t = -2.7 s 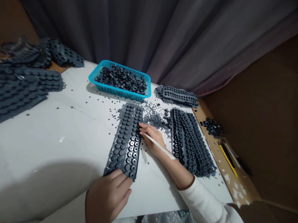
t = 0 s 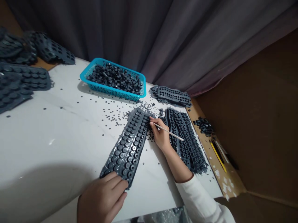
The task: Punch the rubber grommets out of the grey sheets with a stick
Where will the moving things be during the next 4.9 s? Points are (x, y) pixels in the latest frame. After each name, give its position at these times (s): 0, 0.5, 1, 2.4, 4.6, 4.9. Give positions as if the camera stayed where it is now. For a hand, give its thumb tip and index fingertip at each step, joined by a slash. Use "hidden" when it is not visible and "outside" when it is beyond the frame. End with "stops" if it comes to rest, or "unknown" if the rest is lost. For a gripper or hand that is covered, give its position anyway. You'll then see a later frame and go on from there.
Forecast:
white stick: (168, 131) (172, 129) (172, 127) (183, 129) (144, 189) (146, 191)
grey rubber grommet sheet: (130, 145) (132, 146) (132, 147) (134, 148) (125, 149) (126, 141)
left hand: (121, 186)/(124, 195) (123, 185)/(126, 193) (122, 187)/(125, 195) (110, 169)/(112, 165) (139, 92)/(135, 101) (137, 105)/(138, 102)
right hand: (152, 123)/(151, 124) (158, 119)/(156, 119) (156, 119)/(155, 121) (166, 121)/(164, 124) (130, 178)/(130, 166) (142, 169)/(137, 155)

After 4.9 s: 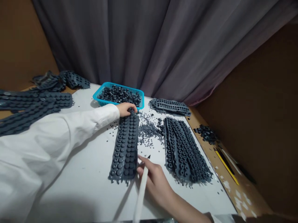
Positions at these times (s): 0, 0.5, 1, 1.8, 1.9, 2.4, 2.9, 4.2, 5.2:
white stick: (142, 190) (161, 205) (162, 207) (160, 197) (160, 198) (161, 186) (157, 181) (156, 171) (156, 158)
left hand: (136, 115)/(137, 113) (115, 217)/(133, 196) (124, 208)/(136, 189) (126, 212)/(135, 193) (126, 213)/(135, 192) (125, 213)/(135, 193) stops
right hand: (139, 170)/(135, 158) (141, 191)/(135, 181) (139, 188)/(137, 184) (137, 182)/(136, 177) (137, 183)/(136, 177) (140, 174)/(138, 168) (141, 161)/(138, 159) (138, 158)/(137, 156) (141, 146)/(139, 142)

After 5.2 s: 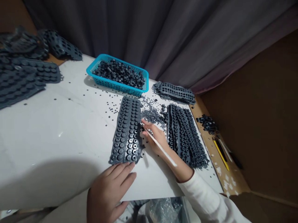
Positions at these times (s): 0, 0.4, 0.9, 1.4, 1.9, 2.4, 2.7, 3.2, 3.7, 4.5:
white stick: (160, 146) (155, 148) (157, 141) (159, 136) (152, 139) (192, 127) (161, 121) (156, 131) (159, 123) (157, 122)
left hand: (123, 194)/(137, 177) (124, 195)/(137, 177) (125, 194)/(137, 176) (123, 194)/(137, 176) (124, 193)/(137, 176) (129, 192)/(137, 175) (125, 194)/(135, 177) (134, 197)/(135, 176) (129, 196)/(135, 176) (131, 196)/(135, 175)
right hand: (143, 133)/(142, 129) (140, 134)/(138, 132) (140, 131)/(139, 128) (142, 125)/(141, 123) (140, 124)/(139, 124) (160, 116)/(160, 117) (143, 118)/(143, 119) (143, 117)/(141, 117) (143, 117)/(142, 117) (145, 111)/(143, 111)

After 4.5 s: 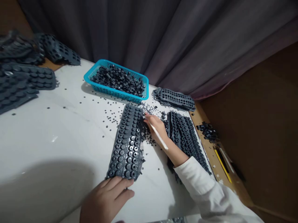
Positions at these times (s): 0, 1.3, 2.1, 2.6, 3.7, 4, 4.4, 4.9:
white stick: (157, 133) (172, 127) (163, 134) (162, 135) (166, 133) (208, 150) (174, 133) (166, 139)
grey rubber grommet sheet: (128, 141) (130, 142) (129, 149) (129, 149) (130, 150) stops
left hand: outside/(134, 195) (119, 189)/(131, 185) (120, 197)/(126, 207) (124, 198)/(127, 208) (123, 205)/(130, 206) unknown
right hand: (145, 121)/(143, 120) (155, 117)/(154, 117) (146, 129)/(147, 130) (146, 128)/(147, 130) (155, 121)/(153, 123) (174, 131)/(175, 132) (155, 122)/(154, 124) (149, 128)/(148, 130)

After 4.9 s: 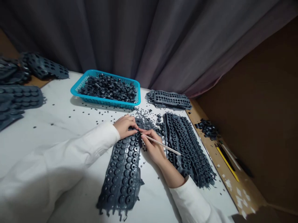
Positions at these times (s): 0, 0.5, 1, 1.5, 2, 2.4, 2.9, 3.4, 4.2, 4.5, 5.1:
white stick: (161, 144) (160, 145) (160, 149) (170, 144) (176, 136) (162, 143) (161, 144) (160, 146) (157, 151) (160, 147) (158, 147)
right hand: (143, 135)/(142, 137) (143, 135)/(143, 136) (144, 134)/(142, 135) (151, 132)/(149, 132) (153, 132)/(153, 134) (144, 134)/(143, 135) (143, 134)/(143, 136) (142, 135)/(141, 136) (141, 135)/(139, 138) (142, 134)/(141, 135) (141, 135)/(140, 136)

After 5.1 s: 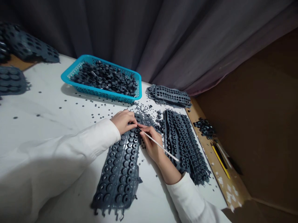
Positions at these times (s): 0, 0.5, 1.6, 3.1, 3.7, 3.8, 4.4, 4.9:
white stick: (159, 145) (158, 147) (165, 144) (161, 145) (156, 151) (157, 152) (162, 142) (154, 148)
right hand: (142, 132)/(140, 133) (141, 132)/(139, 132) (147, 129)/(145, 129) (142, 133)/(141, 133) (142, 133)/(138, 133) (143, 132)/(139, 132) (144, 130)/(143, 130) (140, 131)/(137, 130)

